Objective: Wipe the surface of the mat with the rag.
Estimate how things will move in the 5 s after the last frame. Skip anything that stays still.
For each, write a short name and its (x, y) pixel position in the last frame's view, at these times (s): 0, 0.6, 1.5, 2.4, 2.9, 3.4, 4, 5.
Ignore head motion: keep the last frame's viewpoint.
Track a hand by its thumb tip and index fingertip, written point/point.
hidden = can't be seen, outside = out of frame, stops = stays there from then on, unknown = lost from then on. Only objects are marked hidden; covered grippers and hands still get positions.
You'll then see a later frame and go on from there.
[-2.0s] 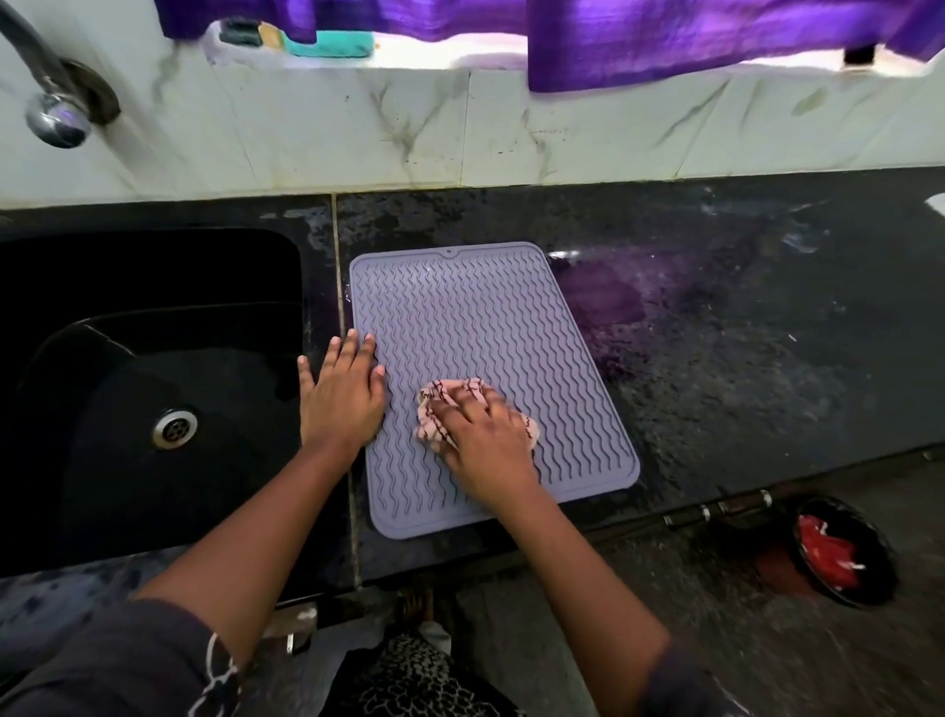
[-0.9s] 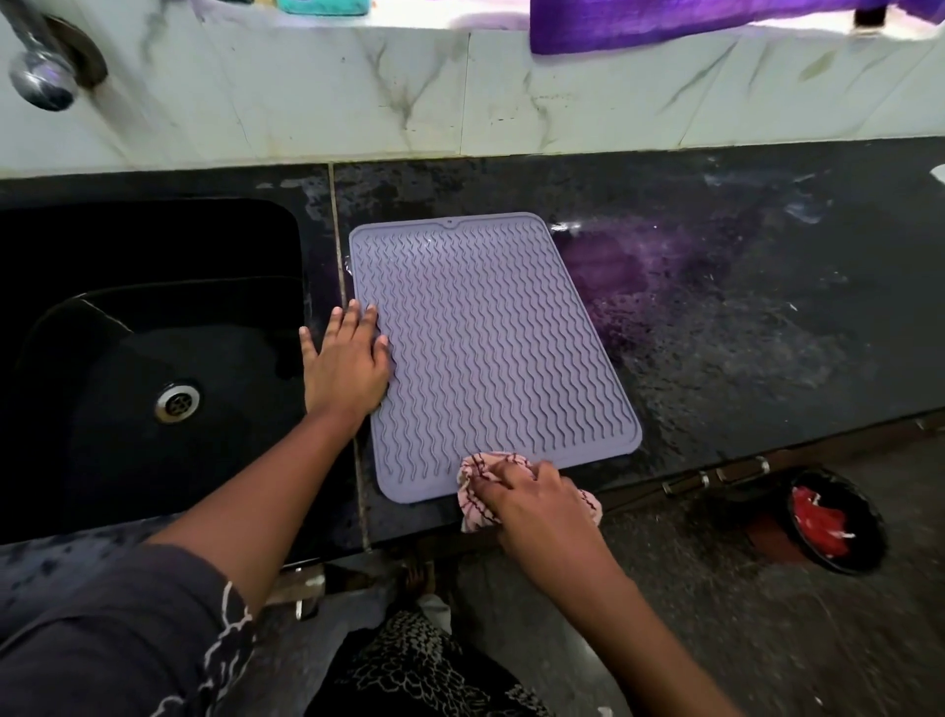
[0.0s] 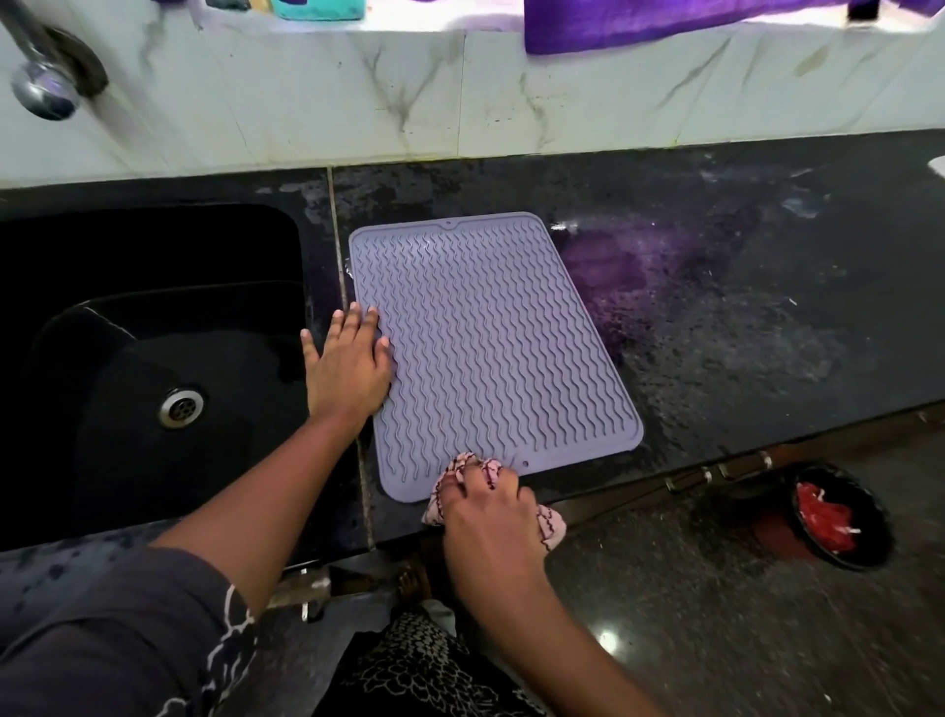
pink checkered rag: (487, 500) (432, 267) (378, 241) (388, 290) (390, 267) (383, 260) (385, 273) (400, 350)
left hand: (381, 336)/(369, 305) (356, 287)/(349, 255) (320, 265)/(329, 218) (328, 248)/(350, 220) (336, 249)/(349, 223) (336, 252)/(348, 224) (337, 251)/(349, 224) (362, 274)/(366, 242)
right hand: (460, 515)/(454, 471) (410, 256)/(416, 233) (344, 248)/(357, 226) (354, 312)/(360, 286) (353, 278)/(369, 248) (342, 270)/(363, 240) (345, 284)/(364, 254) (374, 353)/(376, 318)

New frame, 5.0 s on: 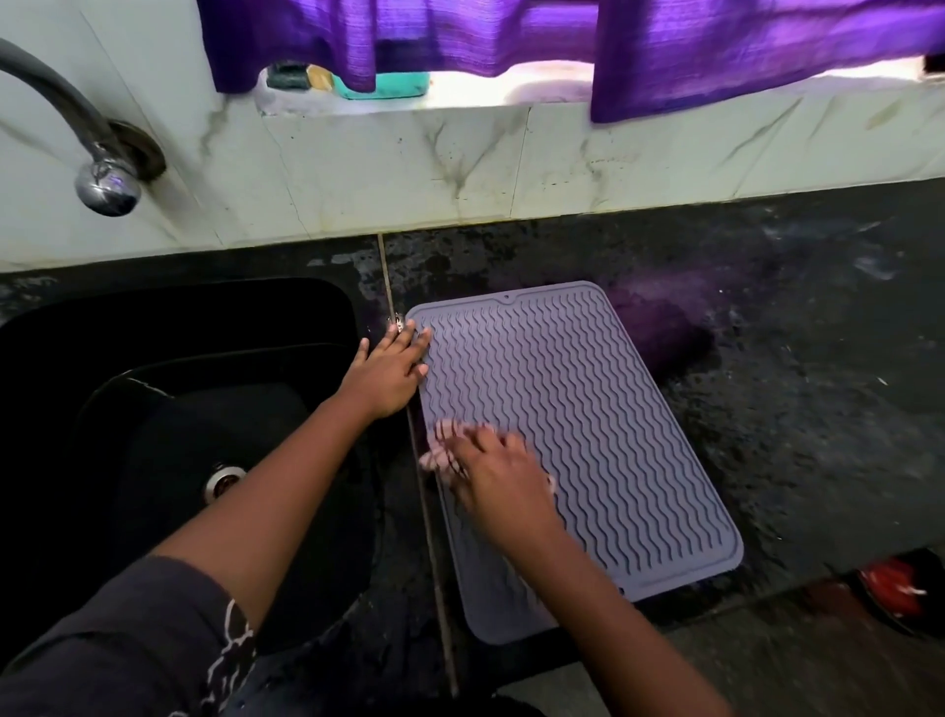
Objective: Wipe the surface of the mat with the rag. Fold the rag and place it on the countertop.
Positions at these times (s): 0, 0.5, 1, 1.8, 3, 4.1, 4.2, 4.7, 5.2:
pink checkered rag: (475, 460) (497, 540) (508, 568) (531, 612) (544, 506) (498, 460) (501, 451) (514, 418) (518, 423)
left hand: (424, 361)/(426, 324) (429, 376)/(431, 339) (435, 413)/(433, 372) (435, 446)/(432, 405) (436, 447)/(430, 405) (430, 410)/(427, 389) (434, 405)/(433, 376) (491, 422)/(477, 376) (496, 425)/(482, 380)
right hand: (449, 465)/(447, 423) (466, 573)/(466, 520) (487, 661)/(480, 592) (515, 619)/(490, 562) (530, 512)/(519, 461) (471, 469)/(468, 435) (478, 450)/(464, 411) (547, 401)/(546, 385) (548, 422)/(560, 410)

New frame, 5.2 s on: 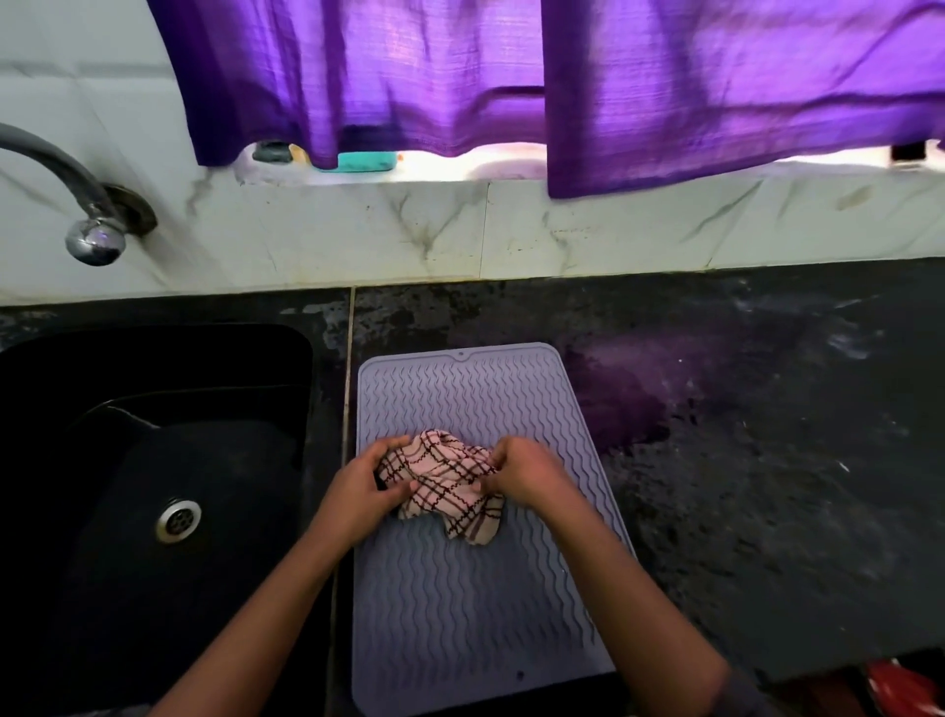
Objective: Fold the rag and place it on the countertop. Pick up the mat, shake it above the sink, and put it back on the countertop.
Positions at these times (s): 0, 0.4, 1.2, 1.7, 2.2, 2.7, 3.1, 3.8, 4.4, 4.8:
pink checkered rag: (443, 482) (475, 458) (539, 402) (525, 391) (487, 440) (492, 455) (554, 370) (641, 410) (658, 391) (658, 391)
left hand: (418, 482)/(413, 436) (467, 476)/(423, 361) (497, 446)/(497, 427) (462, 381)/(513, 373) (448, 432)/(448, 435) (444, 444)/(446, 437) (481, 413)/(499, 417) (597, 331)/(674, 364) (444, 367)/(429, 348) (426, 385)/(380, 345)
right hand: (472, 483)/(488, 471) (484, 411)/(474, 407) (623, 365)/(599, 326) (587, 319)/(577, 322) (573, 434)/(550, 380) (555, 436)/(558, 428) (561, 331)/(554, 316) (650, 387)/(669, 381) (565, 342)/(563, 319) (528, 370)/(526, 332)

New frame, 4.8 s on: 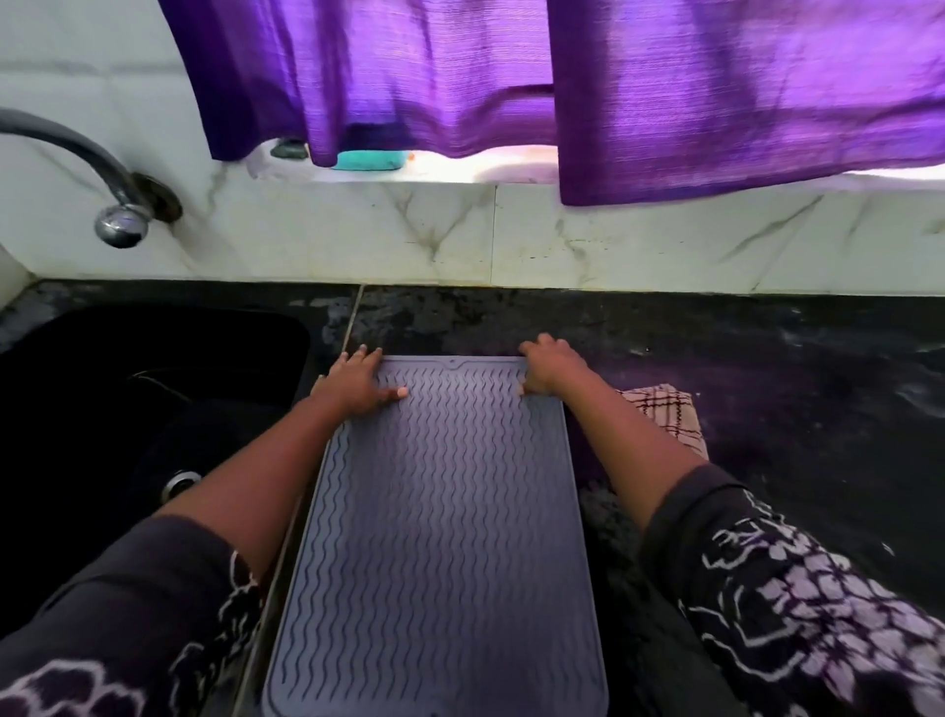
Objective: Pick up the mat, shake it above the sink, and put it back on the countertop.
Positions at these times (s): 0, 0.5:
left hand: (409, 391)/(374, 346) (406, 383)/(386, 362)

